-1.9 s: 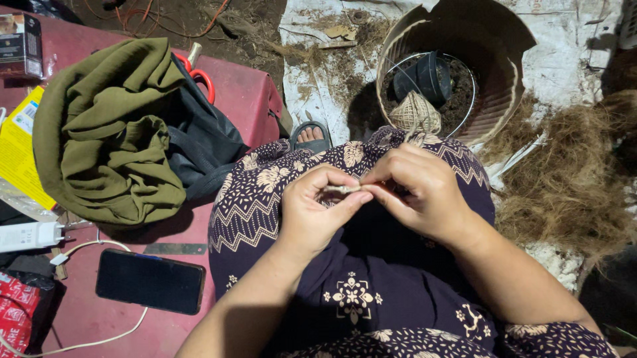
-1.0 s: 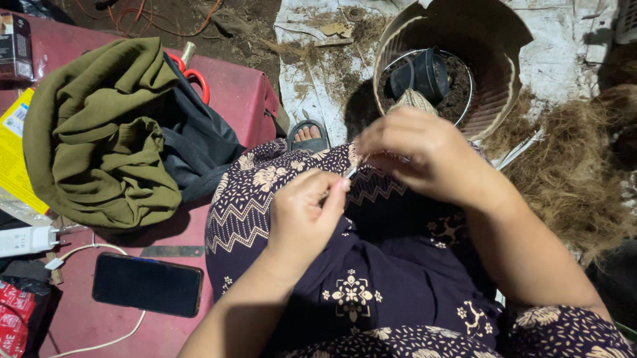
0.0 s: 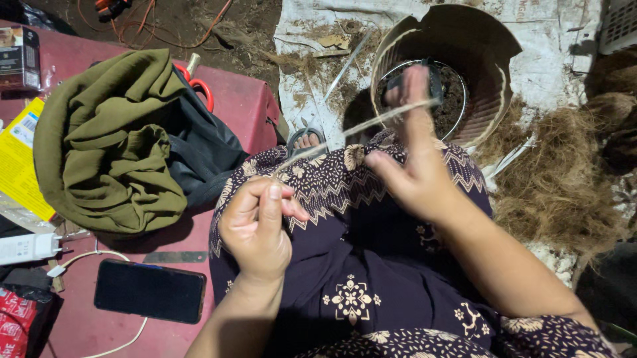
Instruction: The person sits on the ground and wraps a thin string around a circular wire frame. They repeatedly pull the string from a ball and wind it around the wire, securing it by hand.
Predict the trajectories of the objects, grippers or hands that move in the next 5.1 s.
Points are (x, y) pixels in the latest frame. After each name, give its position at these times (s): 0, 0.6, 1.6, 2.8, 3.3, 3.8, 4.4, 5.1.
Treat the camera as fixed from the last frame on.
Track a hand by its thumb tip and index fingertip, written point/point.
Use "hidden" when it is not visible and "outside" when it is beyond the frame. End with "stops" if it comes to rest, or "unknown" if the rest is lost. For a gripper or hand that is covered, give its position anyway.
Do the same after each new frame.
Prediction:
thin metal wire: (333, 85) hidden (368, 199) (372, 199) (370, 200) (373, 190) (439, 169) (460, 174)
jute twine strand: (358, 128) (386, 129) (367, 185) (370, 189) (369, 189) (357, 185) (350, 179) (356, 171)
left hand: (274, 187)/(287, 192) (250, 224)/(262, 234) (354, 198)/(359, 210) (348, 203)/(363, 214) (352, 203)/(363, 217) (344, 199)/(349, 213) (335, 190)/(344, 205) (333, 185)/(345, 199)
right hand: (371, 157)/(422, 74) (489, 47)/(471, 29) (381, 208)/(377, 201) (382, 205)/(385, 198) (388, 204)/(388, 199) (388, 196)/(387, 181) (364, 197)/(354, 167) (357, 194)/(353, 190)

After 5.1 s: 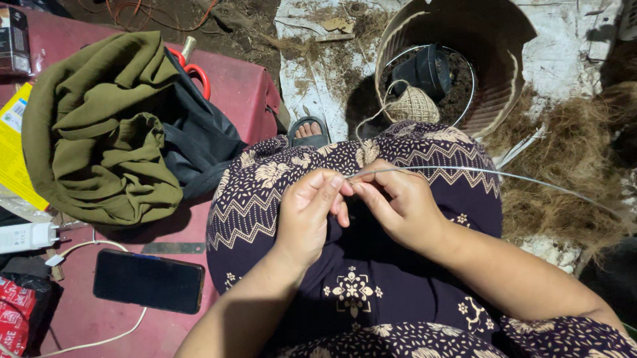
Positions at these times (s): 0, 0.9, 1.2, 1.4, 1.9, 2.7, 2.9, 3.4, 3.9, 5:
thin metal wire: (468, 169) (356, 183) (357, 187) (357, 187) (359, 185) (475, 214) (476, 214) (473, 211) (384, 192) (423, 129)
jute twine strand: (360, 164) (357, 179) (359, 184) (360, 185) (361, 184) (366, 188) (364, 185) (363, 180) (373, 175) (422, 154)
left hand: (336, 178)/(348, 193) (346, 187)/(352, 198) (343, 190)/(357, 200) (340, 193)/(358, 193) (349, 191)/(353, 186) (344, 191)/(348, 200) (348, 187)/(352, 185) (357, 189)/(351, 183) (354, 194)/(352, 191) (304, 170)/(304, 172)
right hand: (360, 188)/(356, 184) (363, 181)/(369, 175) (367, 182)/(373, 178) (368, 178)/(376, 176) (372, 181)/(377, 176) (373, 189)/(379, 184) (373, 184)/(380, 180) (367, 184)/(374, 180) (390, 167)/(388, 159) (538, 146)/(550, 140)

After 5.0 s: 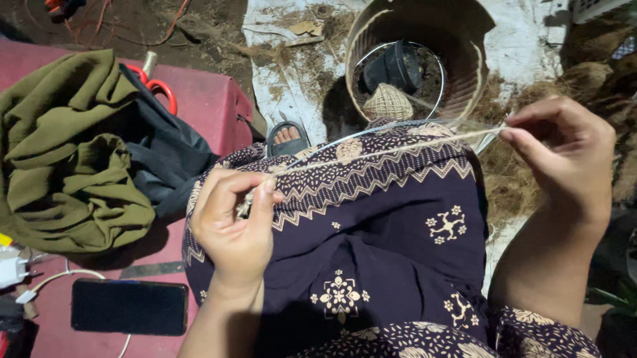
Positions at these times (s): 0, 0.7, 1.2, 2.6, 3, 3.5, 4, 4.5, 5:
thin metal wire: (383, 126) (402, 111) (392, 81) (318, 142) (421, 156) (411, 163) (418, 173) (433, 176) (433, 180)
jute twine strand: (388, 151) (416, 147) (408, 155) (338, 129) (326, 173) (345, 158) (355, 168) (326, 190) (325, 190)
left hand: (268, 180)/(268, 182) (258, 171)/(253, 175) (242, 169)/(239, 177) (264, 172)/(263, 177) (298, 188)/(296, 191) (313, 192)/(309, 195) (315, 191)/(311, 193) (318, 194)/(317, 192) (314, 196)/(317, 192)
right hand: (502, 131)/(512, 124) (571, 130)/(576, 128) (573, 151)/(575, 154) (476, 206)/(473, 191) (339, 205)/(333, 153) (323, 195)/(323, 197) (328, 201)/(322, 202) (337, 189)/(337, 182) (336, 183)/(339, 180)

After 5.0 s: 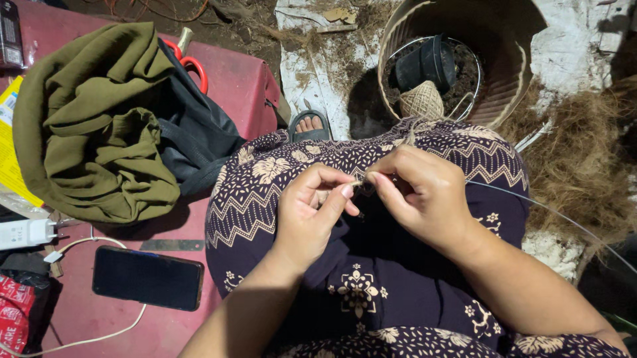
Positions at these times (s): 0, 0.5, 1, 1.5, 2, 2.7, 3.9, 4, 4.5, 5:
thin metal wire: (480, 184) (479, 190) (488, 189) (477, 201) (485, 215) (476, 209) (495, 219) (496, 219) (386, 177) (482, 206)
left hand: (347, 188)/(351, 184) (353, 193)/(354, 190) (359, 192)/(353, 189) (356, 195)/(353, 190) (358, 196)/(355, 188) (357, 191)/(351, 190) (356, 203)/(352, 201) (355, 202)/(352, 200) (337, 180)/(333, 180) (339, 184)/(335, 183)
right hand: (373, 176)/(377, 174) (371, 176)/(379, 176) (366, 179)/(379, 180) (368, 180)/(373, 179) (380, 180)/(383, 177) (368, 179)/(375, 179) (382, 187)/(384, 179) (384, 188)/(383, 180) (419, 187)/(402, 167) (380, 194)/(372, 186)

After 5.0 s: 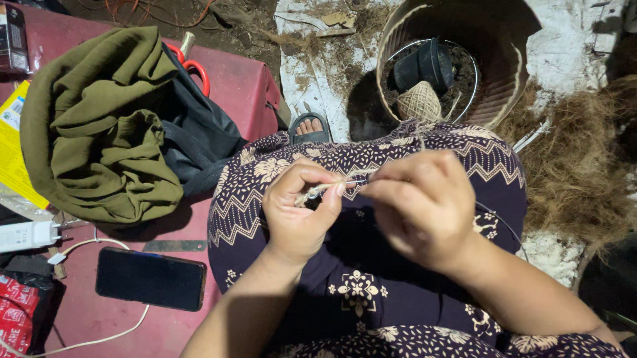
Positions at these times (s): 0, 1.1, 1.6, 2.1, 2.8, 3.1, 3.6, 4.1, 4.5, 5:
thin metal wire: (480, 205) (469, 201) (481, 202) (450, 185) (449, 179) (453, 178) (429, 163) (476, 176) (472, 175) (476, 164)
jute twine strand: (360, 173) (353, 188) (356, 184) (376, 150) (388, 163) (352, 195) (368, 191) (368, 187) (365, 191) (361, 195)
left hand: (338, 184)/(335, 184) (343, 190)/(340, 186) (345, 186)/(344, 181) (339, 176)/(336, 171) (339, 178)/(336, 174) (340, 181)/(337, 175) (345, 181)/(343, 177) (352, 198)/(349, 197) (358, 198)/(347, 199) (357, 202)/(350, 203)
right hand: (379, 194)/(371, 186) (362, 192)/(365, 184) (378, 188)/(372, 177) (362, 218)/(353, 178) (356, 195)/(353, 162) (357, 206)/(351, 205) (378, 196)/(381, 192) (379, 175)/(380, 175) (371, 175)/(374, 176) (370, 198)/(366, 184)

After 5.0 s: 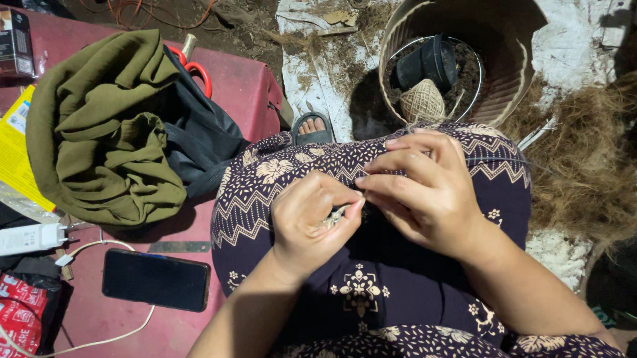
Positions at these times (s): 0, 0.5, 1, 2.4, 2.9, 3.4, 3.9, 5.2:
thin metal wire: (476, 159) (370, 191) (369, 192) (373, 198) (372, 202) (518, 235) (508, 236) (502, 226)
jute twine strand: (361, 193) (364, 192) (368, 192) (372, 196) (370, 200) stops
right hand: (370, 196)/(366, 182) (376, 190)/(383, 185) (379, 190)/(384, 186) (381, 194)/(379, 185) (392, 202)/(378, 199) (377, 212)/(383, 200) (369, 219)/(377, 206) (373, 205)/(389, 203)

